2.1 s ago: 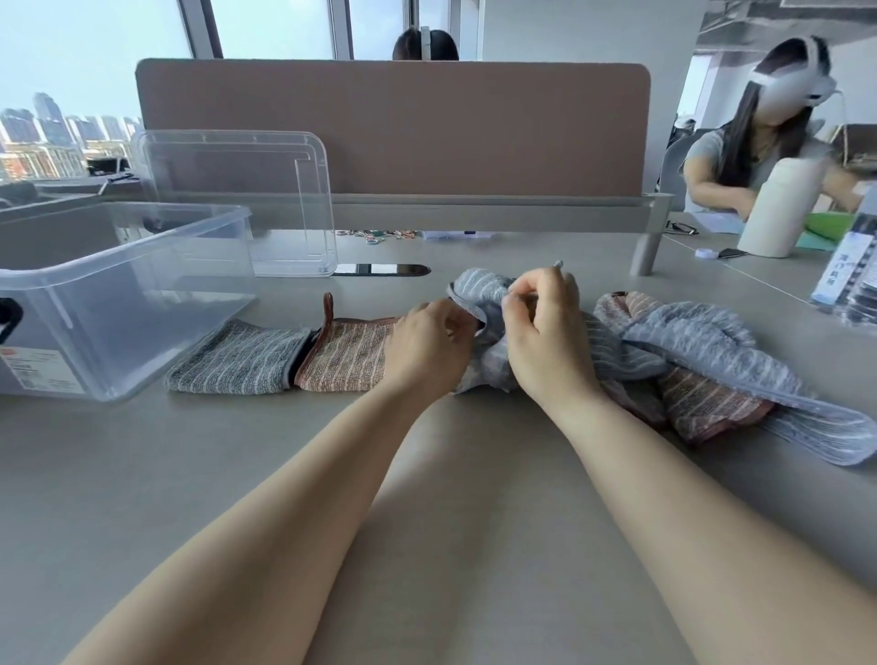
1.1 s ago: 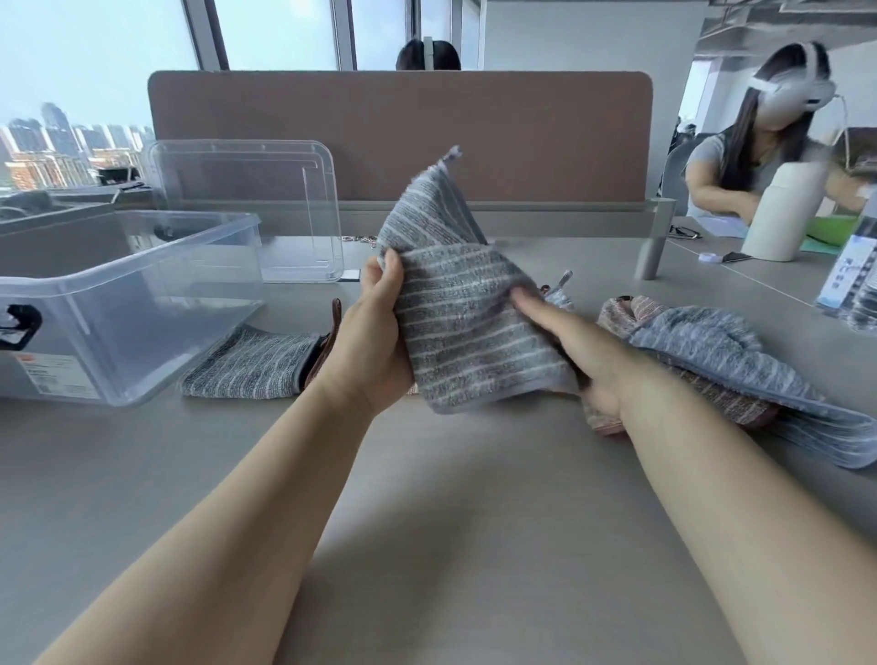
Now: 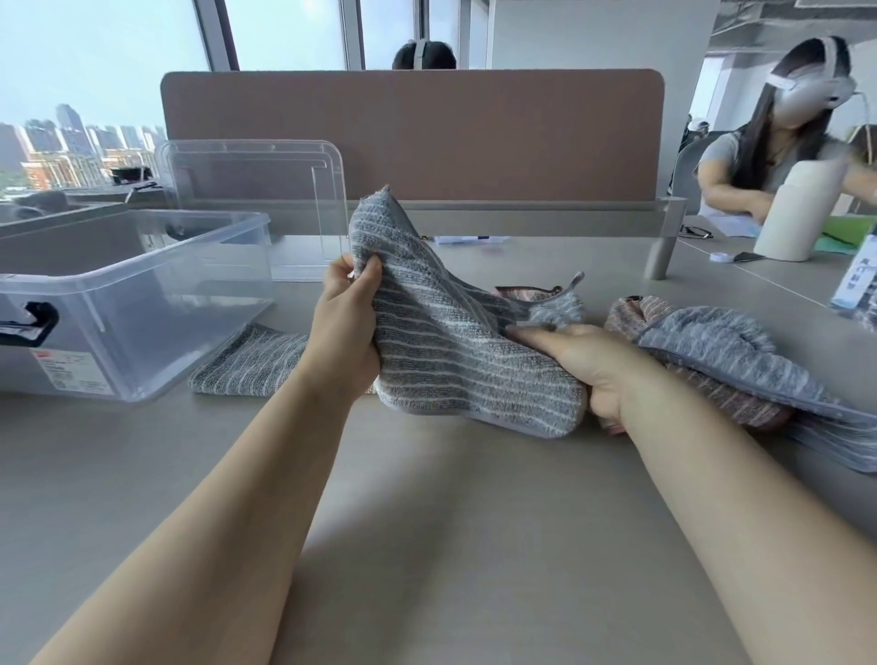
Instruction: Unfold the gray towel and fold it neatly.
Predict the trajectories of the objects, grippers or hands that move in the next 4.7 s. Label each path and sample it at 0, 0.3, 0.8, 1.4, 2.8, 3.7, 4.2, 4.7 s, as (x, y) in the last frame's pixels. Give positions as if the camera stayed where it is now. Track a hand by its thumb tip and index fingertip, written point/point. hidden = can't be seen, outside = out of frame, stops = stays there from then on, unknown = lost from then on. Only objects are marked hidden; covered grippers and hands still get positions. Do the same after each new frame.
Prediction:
gray striped towel: (459, 343) (456, 349) (487, 335) (483, 297) (477, 305) (490, 324) (502, 318) (510, 308)
left hand: (381, 258)/(381, 253) (382, 252)/(362, 245) (388, 326)/(388, 277) (355, 234)/(360, 254) (487, 260)/(483, 258) (490, 292)/(474, 268) (487, 306)/(459, 296) (482, 297)/(473, 300)
right hand: (494, 327)/(508, 339) (504, 345)/(514, 327) (591, 282)/(597, 250) (625, 240)/(633, 242) (495, 262)/(502, 272) (502, 268)/(517, 256) (541, 245)/(556, 248) (562, 237)/(570, 244)

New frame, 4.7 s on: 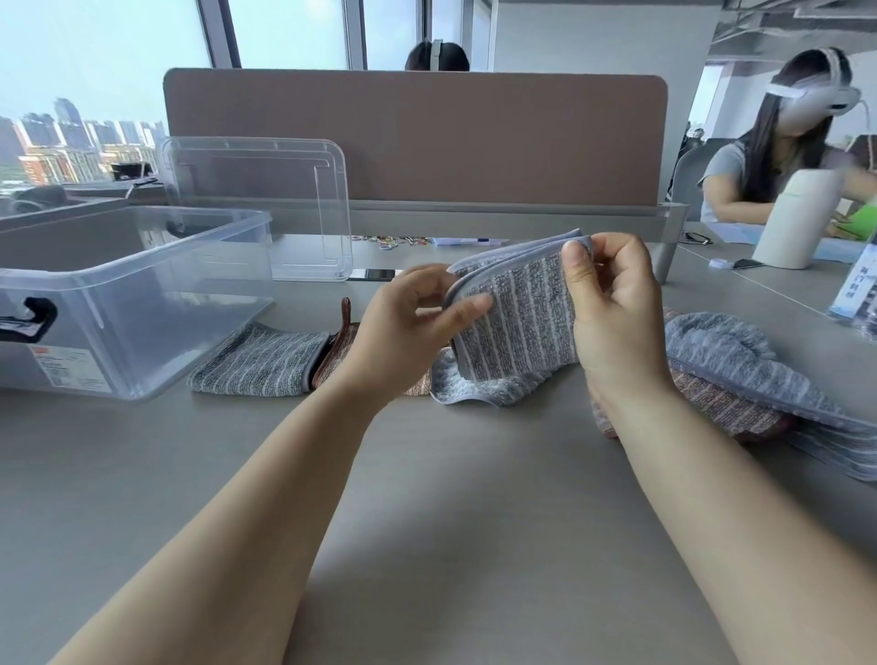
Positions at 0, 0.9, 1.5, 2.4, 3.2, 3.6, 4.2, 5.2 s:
gray striped towel: (514, 311) (502, 304) (505, 295) (480, 333) (344, 318) (241, 336) (268, 344) (254, 348)
gray striped towel: (486, 388) (486, 388) (486, 388) (486, 388) (486, 388) (486, 388) (486, 388) (523, 342)
left hand: (487, 300)/(477, 302) (455, 273)/(457, 301) (449, 266)/(434, 319) (440, 267)/(426, 288) (308, 289)/(335, 278) (207, 302)/(222, 296) (283, 346)/(291, 325) (479, 304)/(473, 313)
right hand: (567, 241)/(575, 248) (537, 262)/(526, 294) (531, 272)/(520, 277) (526, 274)/(529, 296) (398, 307)/(405, 279) (301, 325)/(312, 309) (294, 349)/(304, 332) (517, 346)/(513, 335)

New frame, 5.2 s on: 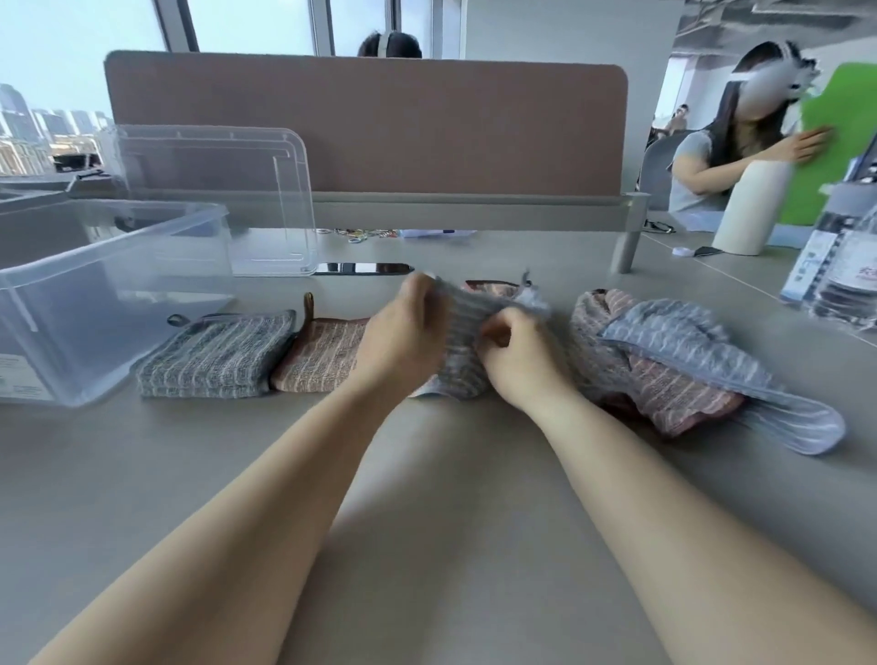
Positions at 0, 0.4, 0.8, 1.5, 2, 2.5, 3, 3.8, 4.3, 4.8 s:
gray striped towel: (470, 333) (444, 298) (460, 308) (485, 311) (467, 284) (454, 288) (460, 283) (459, 295) (455, 292) (455, 329)
left hand: (442, 296)/(437, 306) (380, 253)/(425, 248) (349, 251)/(384, 250) (395, 259)/(401, 269) (376, 269)/(374, 250) (313, 236)/(329, 261) (348, 254)/(347, 258) (395, 287)/(411, 217) (452, 291)/(418, 223) (443, 297)/(437, 252)
right hand: (482, 338)/(479, 327) (480, 287)/(494, 287) (519, 267)/(523, 278) (605, 227)/(576, 238) (571, 236)/(566, 229) (555, 249)/(556, 223) (554, 252)/(561, 223) (495, 272)/(541, 228) (466, 261)/(471, 217) (451, 277)/(460, 265)

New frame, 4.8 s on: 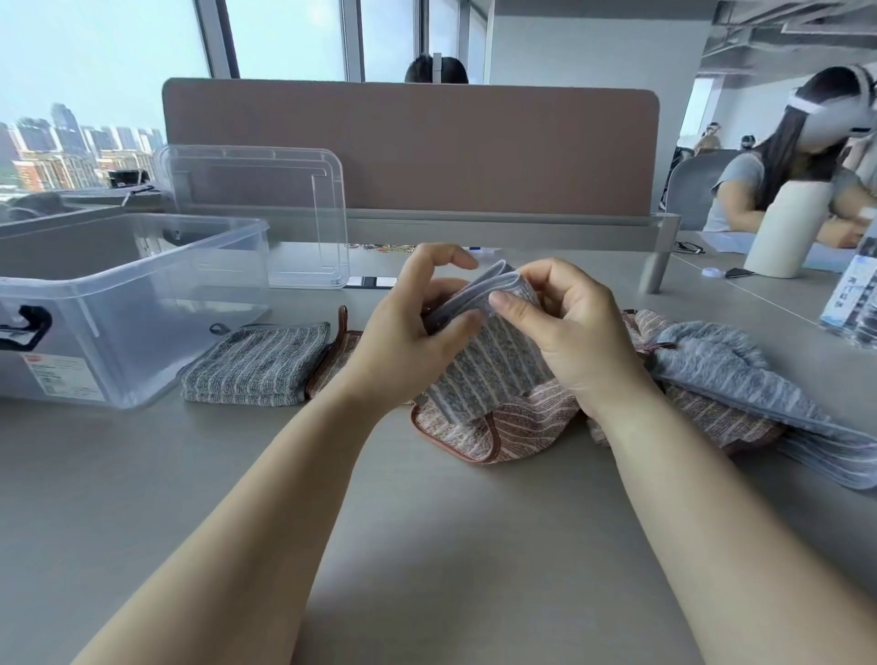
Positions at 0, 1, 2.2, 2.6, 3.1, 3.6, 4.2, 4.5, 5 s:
gray striped towel: (484, 346) (502, 331) (441, 306) (445, 309) (477, 340) (421, 324) (252, 321) (253, 338) (269, 343)
left hand: (480, 315)/(476, 272) (487, 312)/(472, 301) (396, 256)/(404, 260) (380, 253)/(381, 264) (428, 272)/(431, 273) (381, 275)/(336, 263) (198, 317)/(219, 298) (190, 320)/(204, 333) (276, 347)/(286, 323)
right hand: (488, 296)/(497, 285) (544, 266)/(539, 264) (493, 329)/(481, 328) (480, 317)/(497, 318) (535, 259)/(548, 305) (463, 299)/(479, 292) (284, 319)/(311, 291) (275, 330)/(304, 302) (301, 325)/(315, 298)

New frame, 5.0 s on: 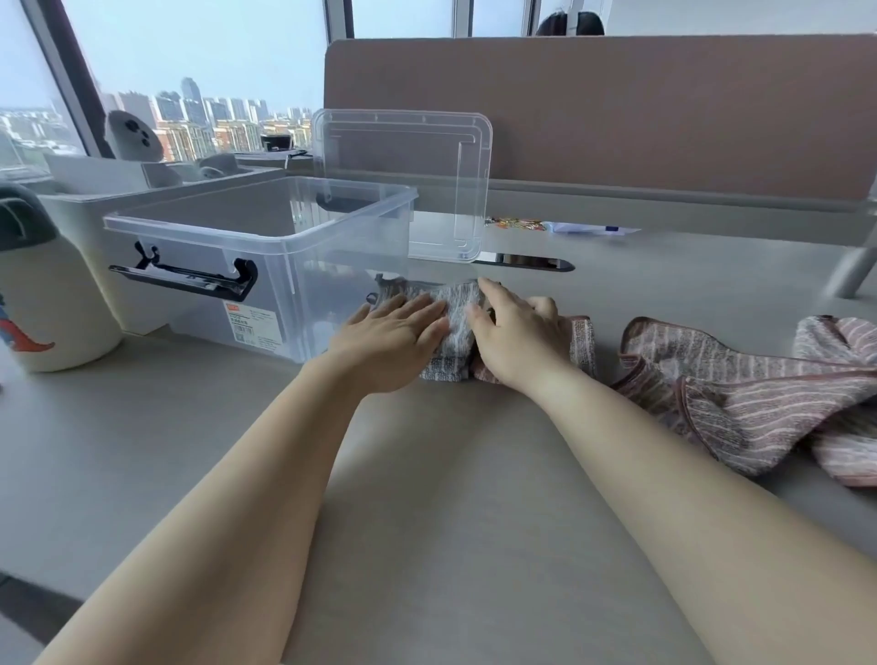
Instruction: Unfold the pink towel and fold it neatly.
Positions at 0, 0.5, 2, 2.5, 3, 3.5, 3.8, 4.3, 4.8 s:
pink striped towel: (733, 394) (733, 394) (716, 366) (721, 370) (730, 391) (711, 388) (719, 386) (737, 331) (741, 371)
left hand: (444, 320)/(445, 295) (650, 387)/(616, 361) (621, 305)/(648, 308) (580, 317)/(635, 302) (609, 236)/(629, 337) (654, 302)/(662, 344) (655, 302)/(671, 347) (630, 296)/(667, 282) (662, 285)/(688, 355)
right hand: (472, 299)/(479, 273) (664, 372)/(663, 367) (699, 366)/(711, 351) (701, 339)/(736, 281) (742, 285)/(717, 283) (741, 298)/(705, 297) (747, 291)/(709, 283) (758, 313)/(764, 298) (769, 332)/(766, 328)

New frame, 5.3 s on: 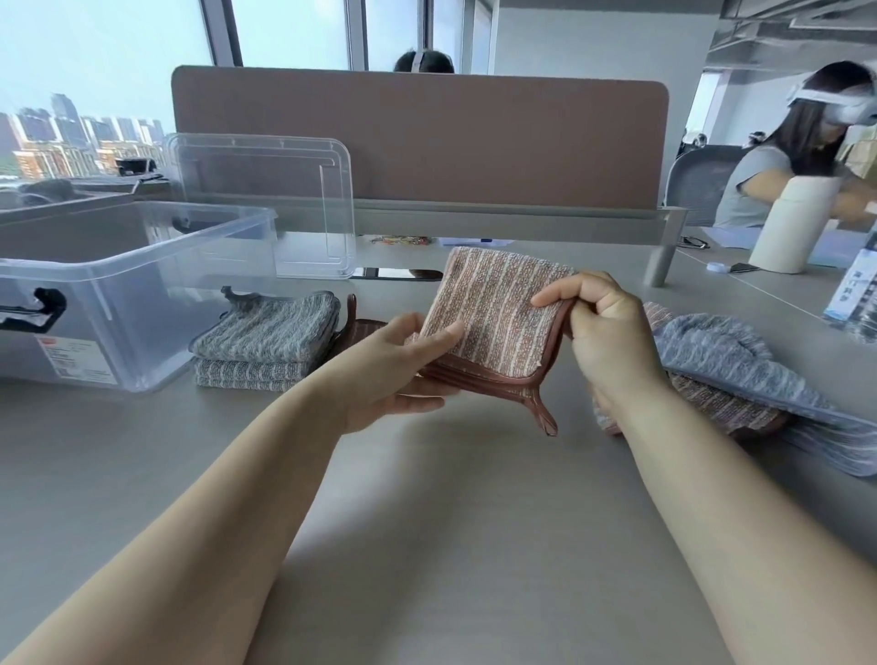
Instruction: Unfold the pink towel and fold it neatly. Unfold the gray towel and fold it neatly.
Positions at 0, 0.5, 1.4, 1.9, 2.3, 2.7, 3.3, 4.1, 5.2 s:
pink striped towel: (496, 319) (470, 342) (476, 353) (485, 332) (468, 326) (429, 304) (378, 328) (403, 323) (401, 334)
blue-gray striped towel: (751, 373) (751, 373) (751, 373) (751, 373) (751, 373) (751, 373) (751, 373) (751, 373) (667, 326)
left hand: (463, 331)/(460, 339) (439, 324)/(424, 309) (441, 296)/(404, 273) (470, 350)/(449, 328) (421, 277)/(413, 281) (384, 263)/(369, 267) (349, 313)/(353, 303) (431, 337)/(420, 330) (632, 323)/(608, 314)
right hand: (566, 313)/(532, 302) (524, 315)/(542, 298) (504, 300)/(538, 294) (489, 285)/(521, 300) (504, 280)/(519, 313) (481, 290)/(501, 255) (398, 341)/(417, 308) (525, 331)/(514, 327) (664, 302)/(650, 308)

